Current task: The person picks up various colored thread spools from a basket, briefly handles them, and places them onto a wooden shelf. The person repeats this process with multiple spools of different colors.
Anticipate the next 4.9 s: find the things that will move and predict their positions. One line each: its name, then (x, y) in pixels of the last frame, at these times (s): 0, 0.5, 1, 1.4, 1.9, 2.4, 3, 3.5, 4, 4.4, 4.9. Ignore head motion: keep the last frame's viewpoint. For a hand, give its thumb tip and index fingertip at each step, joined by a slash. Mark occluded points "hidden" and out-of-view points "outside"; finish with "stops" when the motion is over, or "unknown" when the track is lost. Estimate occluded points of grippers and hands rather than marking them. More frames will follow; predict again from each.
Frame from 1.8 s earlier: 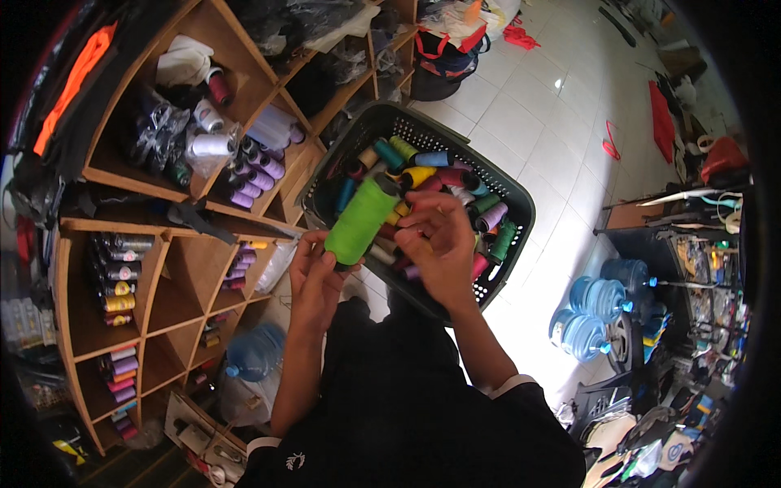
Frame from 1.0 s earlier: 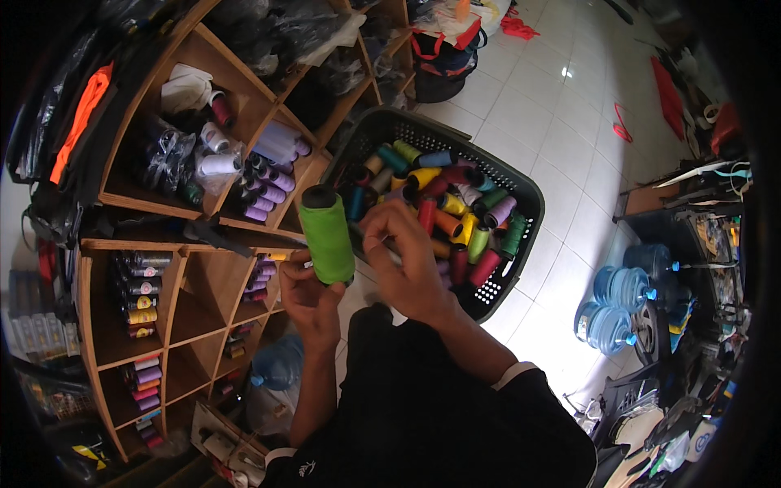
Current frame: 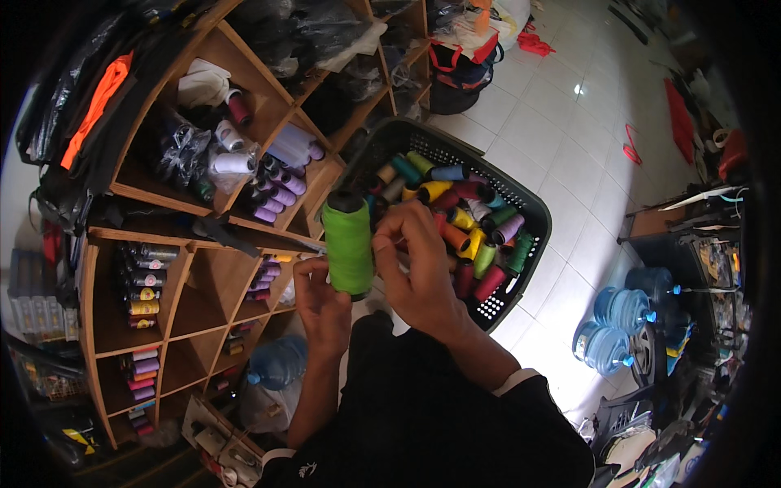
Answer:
lime green thread spool: (348, 244) (330, 236) (331, 239) (311, 241) (302, 264) (214, 371) (197, 459) (169, 450) (142, 421) (132, 404) (131, 401)
left hand: (345, 292)/(320, 261) (311, 275)/(325, 243) (325, 286)/(314, 247) (296, 278)/(317, 251) (312, 303)/(303, 274) (247, 381)/(224, 374) (218, 457)/(209, 456) (185, 448)/(179, 449) (154, 418)/(146, 417) (145, 405)/(139, 399) (147, 400)/(143, 394)
right hand: (380, 240)/(387, 237) (383, 254)/(381, 232) (371, 253)/(373, 250) (419, 228)/(418, 208) (328, 296)/(323, 255) (247, 375)/(230, 353) (214, 455)/(202, 446) (181, 445)/(172, 438) (154, 431)/(146, 412) (142, 424)/(141, 399) (145, 421)/(140, 403)

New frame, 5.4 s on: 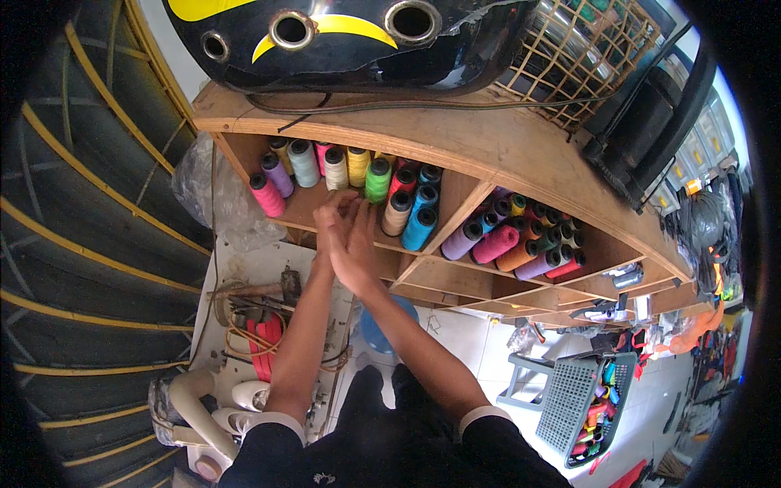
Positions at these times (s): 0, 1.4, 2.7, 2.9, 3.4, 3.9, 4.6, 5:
dark red thread spool: (589, 395) (589, 395) (589, 395) (589, 395) (589, 395) (589, 395) (586, 378) (621, 391)
left hand: (354, 206)/(352, 194) (418, 361)/(419, 358) (501, 369)/(495, 370) (502, 370)/(496, 370) (461, 419)/(459, 416) (500, 413)/(494, 413) (483, 423)/(477, 423) (565, 404)/(562, 398)
right hand: (327, 223)/(364, 202) (437, 402)/(441, 405) (577, 445)/(581, 446) (579, 430)/(583, 431) (583, 423)/(585, 423) (574, 395)/(575, 395) (577, 379)/(568, 386) (613, 394)/(614, 391)

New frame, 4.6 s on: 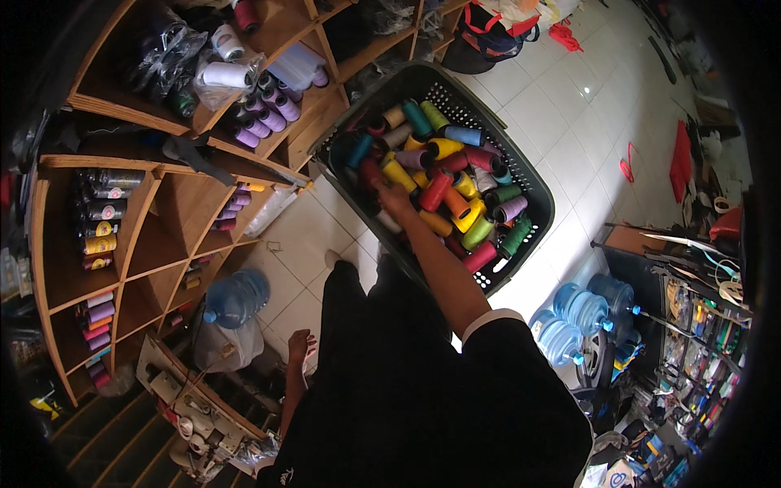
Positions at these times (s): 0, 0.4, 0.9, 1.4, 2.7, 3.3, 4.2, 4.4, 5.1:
dark red thread spool: (371, 174) (371, 178) (400, 222) (383, 208) (372, 174) (369, 168) hidden hidden hidden
light blue thread spool: (463, 135) (463, 135) (463, 135) (463, 135) (463, 135) (462, 130) (410, 202) (406, 205) (385, 209)
left hand: (307, 331)/(309, 331) (305, 280)/(298, 273) (375, 244)/(383, 212) (360, 233)/(360, 218) (293, 311)/(293, 312) (298, 287)/(296, 287) (413, 249)/(381, 188) (406, 241)/(371, 192) (384, 236)/(355, 203)
right hand: (373, 182)/(379, 195) (388, 181)/(398, 167) (421, 228)/(431, 186) (378, 236)/(390, 203) (364, 178)/(376, 170) (472, 140)/(480, 128) (424, 226)/(432, 192) (421, 232)/(444, 193) (407, 237)/(415, 228)

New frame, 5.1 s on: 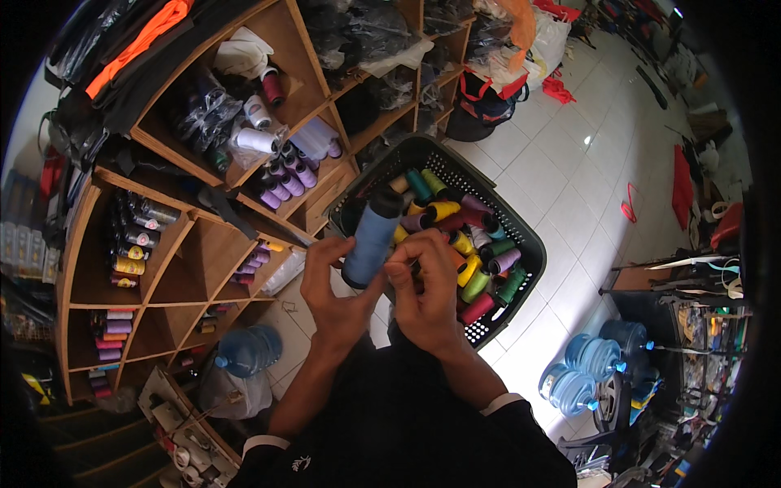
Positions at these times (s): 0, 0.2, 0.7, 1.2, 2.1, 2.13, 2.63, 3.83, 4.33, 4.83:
light blue thread spool: (371, 239) (379, 237) (344, 232) (229, 313) (172, 452) (170, 451) (126, 423) (100, 364) stops
left hand: (378, 271)/(353, 241) (386, 275)/(355, 242) (361, 275)/(325, 244) (274, 335)/(234, 315) (190, 452)/(181, 446) (187, 450)/(178, 445) (136, 420)/(132, 420) (110, 365)/(108, 365) (110, 363)/(107, 364) (111, 373)/(112, 374)
right hand: (389, 263)/(396, 256) (391, 262)/(397, 257) (369, 271)/(389, 245) (261, 324)/(256, 293) (187, 447)/(179, 439) (184, 446)/(176, 438) (138, 422)/(135, 416) (114, 386)/(109, 359) (119, 387)/(114, 362) (121, 391)/(121, 379)

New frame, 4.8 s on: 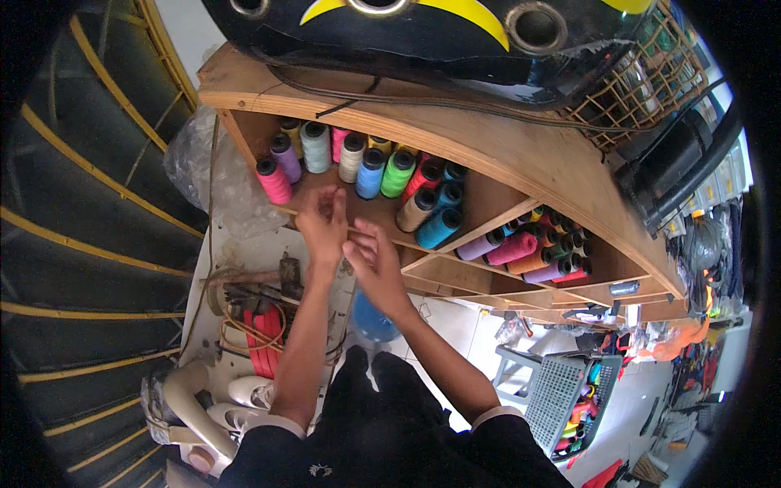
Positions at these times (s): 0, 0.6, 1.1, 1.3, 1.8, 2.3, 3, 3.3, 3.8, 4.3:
dark green thread spool: (574, 446) (574, 446) (574, 446) (574, 446) (574, 446) (575, 446) (627, 425) (632, 436) (633, 435) (636, 431)
left hand: (342, 194)/(335, 193) (382, 378)/(376, 373) (387, 360)/(383, 360) (442, 378)/(434, 374) (460, 372)/(453, 368) (510, 371)/(503, 367) (611, 434)/(617, 423) (608, 436)/(616, 423) (612, 439)/(621, 422) (613, 430)/(621, 423)
right hand: (346, 250)/(357, 230) (422, 394)/(425, 396) (440, 436)/(435, 439) (460, 448)/(456, 448) (549, 449)/(549, 452) (566, 438)/(566, 442) (605, 438)/(607, 433) (627, 436)/(633, 430) (622, 434)/(630, 422) (624, 432)/(635, 429)

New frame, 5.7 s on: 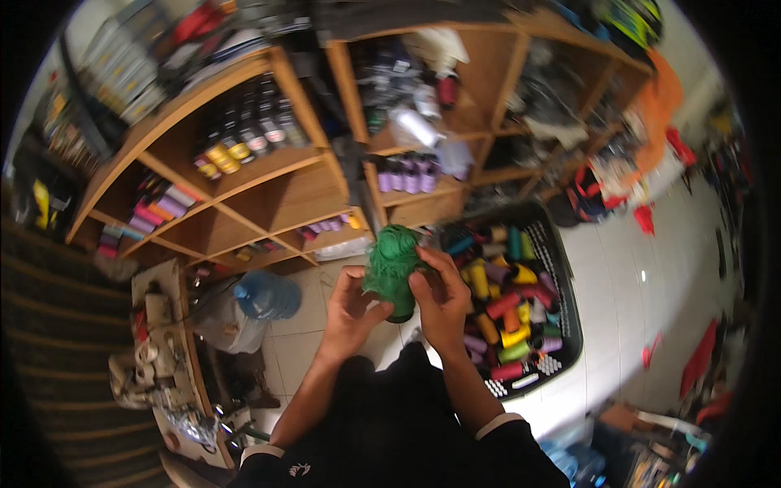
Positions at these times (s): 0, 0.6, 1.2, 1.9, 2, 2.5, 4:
dark green thread spool: (394, 271) (170, 358) (125, 326) (109, 269) (108, 261) (110, 237) (109, 234)
left hand: (390, 307)/(372, 274) (212, 366)/(200, 351) (153, 331)/(148, 324) (130, 277)/(125, 271) (128, 268)/(124, 262) (124, 243)/(121, 238) (126, 246)/(125, 244)
right hand: (407, 280)/(415, 253) (213, 350)/(204, 331) (159, 326)/(151, 315) (133, 280)/(126, 265) (132, 274)/(126, 258) (127, 255)/(124, 235) (120, 253)/(130, 239)

